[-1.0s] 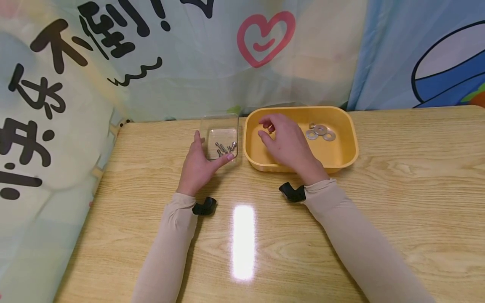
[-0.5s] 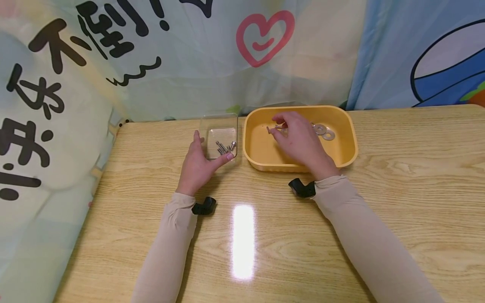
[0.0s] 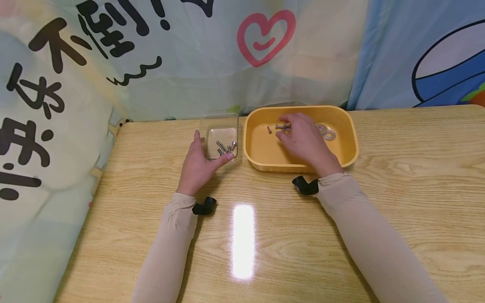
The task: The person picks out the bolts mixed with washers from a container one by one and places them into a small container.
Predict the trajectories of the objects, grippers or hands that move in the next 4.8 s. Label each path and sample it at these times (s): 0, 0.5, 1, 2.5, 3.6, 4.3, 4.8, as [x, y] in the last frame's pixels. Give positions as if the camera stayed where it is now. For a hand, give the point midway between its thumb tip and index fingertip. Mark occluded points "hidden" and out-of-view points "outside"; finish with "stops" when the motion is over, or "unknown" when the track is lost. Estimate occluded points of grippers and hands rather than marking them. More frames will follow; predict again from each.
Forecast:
large silver bolt: [288, 126] [288, 126] [288, 128] [290, 137] [281, 131] [270, 131] [261, 132]
right hand: [292, 128] [296, 130] [298, 132] [304, 139] [295, 133] [285, 133] [278, 134]

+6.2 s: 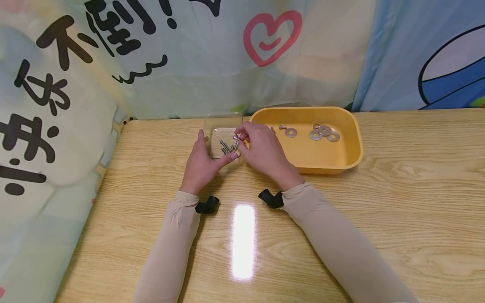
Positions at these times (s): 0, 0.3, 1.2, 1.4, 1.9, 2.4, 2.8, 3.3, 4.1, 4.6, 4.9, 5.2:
large silver bolt: [236, 138] [232, 139] [229, 144] [229, 146] [219, 153] stops
right hand: [254, 139] [250, 139] [249, 143] [249, 143] [249, 141] [253, 136] [260, 131] [270, 129] [277, 131] [279, 135] [280, 137] [281, 140]

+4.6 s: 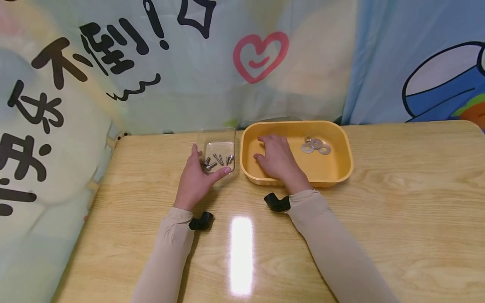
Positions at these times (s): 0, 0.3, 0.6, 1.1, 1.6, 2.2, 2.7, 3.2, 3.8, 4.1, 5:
small thin silver bolt: hidden hidden hidden hidden hidden [264, 156] [263, 156] [261, 150] [259, 147] [258, 147] [250, 147]
right hand: [272, 147] [272, 149] [273, 152] [277, 154] [278, 158] [280, 159] [278, 156] [277, 151] [276, 148] [274, 147] [266, 147]

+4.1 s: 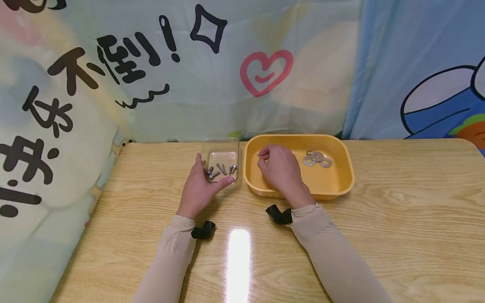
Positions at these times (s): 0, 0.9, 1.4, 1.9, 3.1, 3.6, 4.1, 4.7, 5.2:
small thin silver bolt: [261, 157] [253, 157] [245, 159] [235, 164] [231, 170] [220, 176] stops
right hand: [277, 157] [269, 157] [259, 159] [251, 163] [249, 169] [249, 167] [251, 163] [259, 157] [267, 153]

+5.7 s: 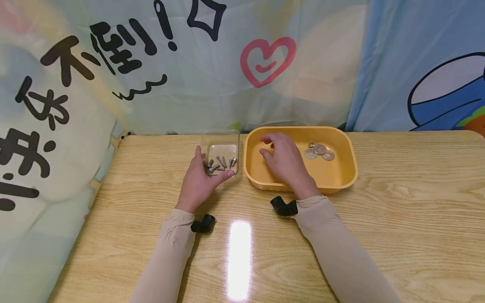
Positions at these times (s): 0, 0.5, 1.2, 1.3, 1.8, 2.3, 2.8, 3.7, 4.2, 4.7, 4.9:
short silver bolt: hidden hidden hidden hidden [272, 149] [269, 158] [267, 161] [266, 154] [266, 152] [265, 148] [263, 147]
right hand: [275, 146] [281, 147] [284, 150] [284, 151] [283, 153] [284, 159] [283, 161] [281, 154] [282, 151] stops

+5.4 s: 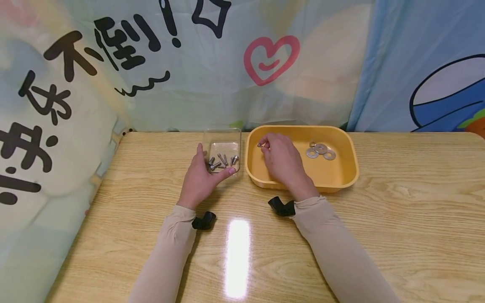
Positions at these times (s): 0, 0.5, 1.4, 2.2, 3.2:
short silver bolt: [261, 145] [256, 146] [243, 150] [236, 155] hidden
right hand: [276, 147] [271, 147] [259, 152] [252, 156] unknown

